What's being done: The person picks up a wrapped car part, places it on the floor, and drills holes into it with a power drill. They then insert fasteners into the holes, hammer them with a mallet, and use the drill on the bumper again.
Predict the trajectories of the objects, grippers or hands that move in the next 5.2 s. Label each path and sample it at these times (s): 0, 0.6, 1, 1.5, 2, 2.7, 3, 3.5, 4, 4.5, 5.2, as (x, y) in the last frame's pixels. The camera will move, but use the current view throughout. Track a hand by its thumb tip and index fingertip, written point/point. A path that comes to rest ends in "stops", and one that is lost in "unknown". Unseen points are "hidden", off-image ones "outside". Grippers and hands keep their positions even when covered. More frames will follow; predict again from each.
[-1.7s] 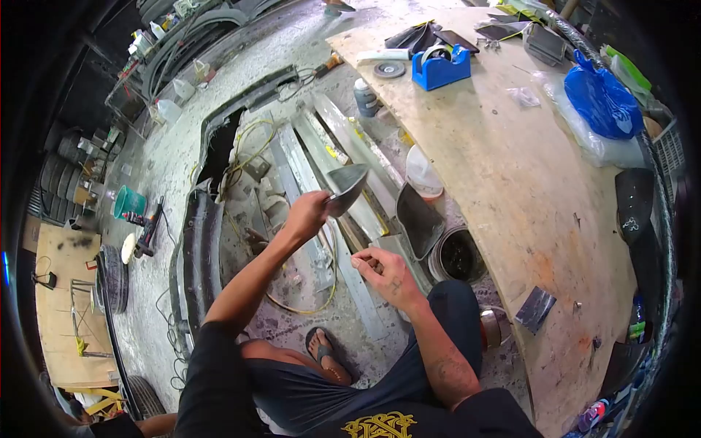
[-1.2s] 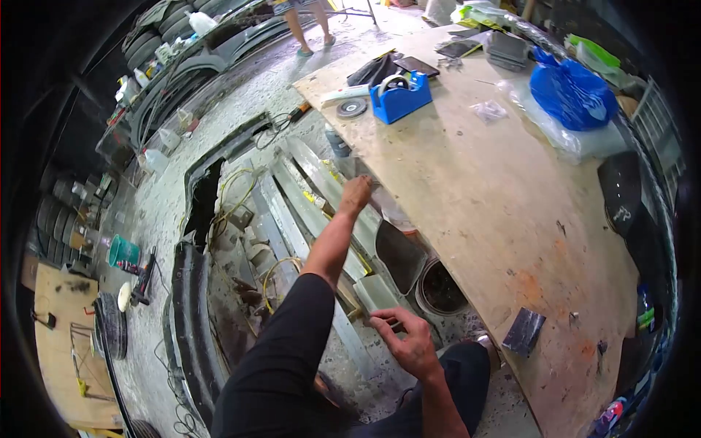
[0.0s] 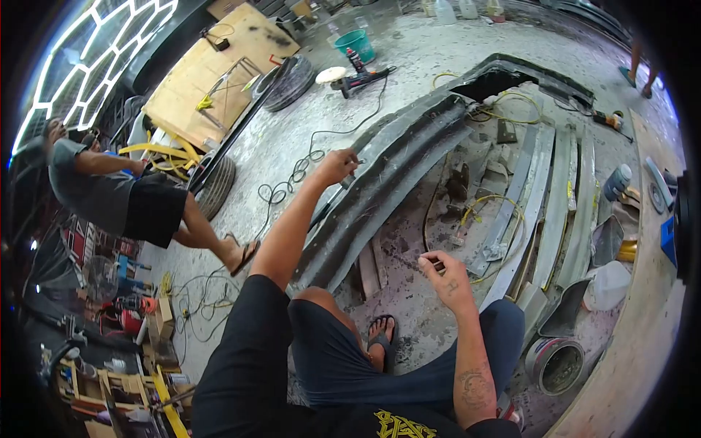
small metal wrench: (353, 170) (395, 135) (377, 134) (367, 146) (350, 157) (369, 150) (374, 151) (371, 156) (369, 161) hidden hidden
left hand: (356, 165)/(357, 164) (398, 140)/(396, 137) (383, 134)/(375, 133) (368, 149)/(363, 143) (350, 158)/(342, 160) (369, 139)/(366, 137) (380, 140)/(374, 137) (387, 131)/(388, 132) (365, 171)/(363, 171) (389, 140)/(389, 141) (379, 146)/(379, 147)

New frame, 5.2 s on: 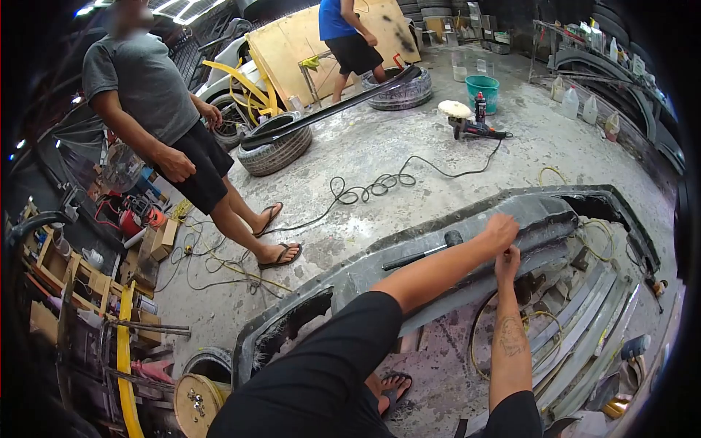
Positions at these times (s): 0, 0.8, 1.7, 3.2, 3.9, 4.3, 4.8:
left hand: (510, 234)/(508, 235) (485, 221)/(482, 218) (492, 237)/(493, 235) (491, 234)/(486, 230) (468, 351)/(464, 345) (491, 338)/(488, 333) (489, 335)/(482, 326)

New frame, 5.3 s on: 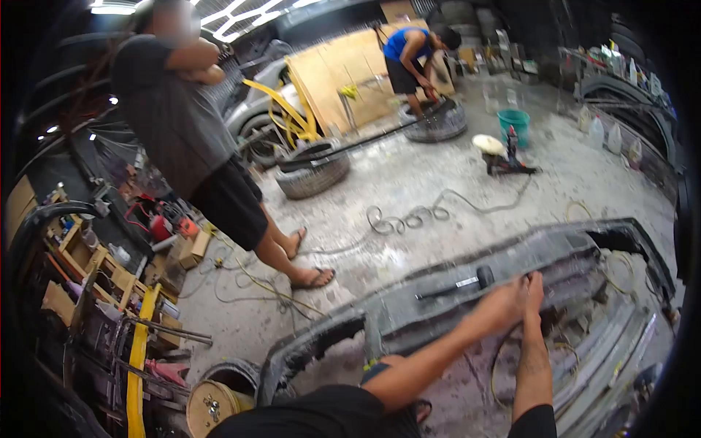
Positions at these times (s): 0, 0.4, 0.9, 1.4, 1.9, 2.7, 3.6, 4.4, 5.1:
left hand: (523, 300)/(518, 267) (455, 225)/(429, 213) (552, 350)/(552, 344) (550, 352)/(549, 345) (553, 354)/(551, 347) (558, 343)/(557, 337) (560, 338)/(551, 337) (509, 257)/(509, 255) (489, 372)/(479, 376)
right hand: (528, 279)/(530, 277) (528, 279)/(530, 277) (527, 279)/(530, 277) (529, 279)/(531, 278) (529, 279)/(532, 278) (526, 278)/(530, 278) (527, 278)/(529, 278) (526, 291)/(527, 279) (505, 371)/(490, 363)

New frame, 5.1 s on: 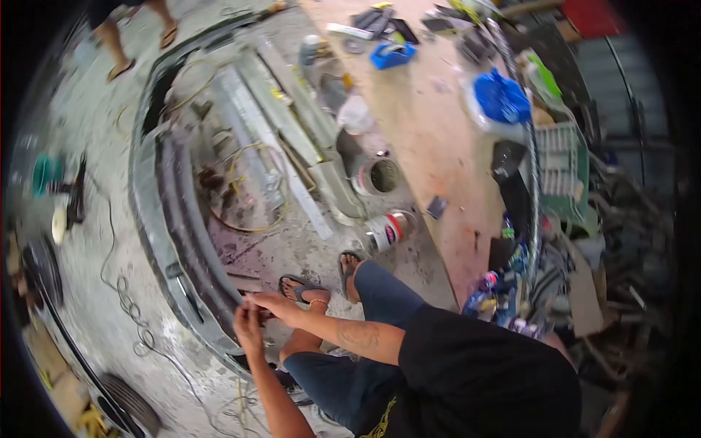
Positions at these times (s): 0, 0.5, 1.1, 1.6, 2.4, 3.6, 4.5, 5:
cordless power drill: hidden (500, 340) (500, 340) (473, 334) (482, 328) (123, 354) (142, 266) (143, 261)
left hand: (254, 305)/(257, 308) (403, 279)/(393, 280) (463, 322)/(458, 322) (439, 324)/(436, 323) (489, 389)/(466, 365) (118, 344)/(124, 352) (143, 261)/(144, 263) (144, 256)/(145, 259)
right hand: (252, 295)/(247, 306) (430, 292)/(423, 290) (484, 360)/(477, 363) (482, 335)/(475, 333) (485, 346)/(501, 323) (164, 257)/(169, 253) (172, 233)/(175, 233) (174, 234)/(178, 236)

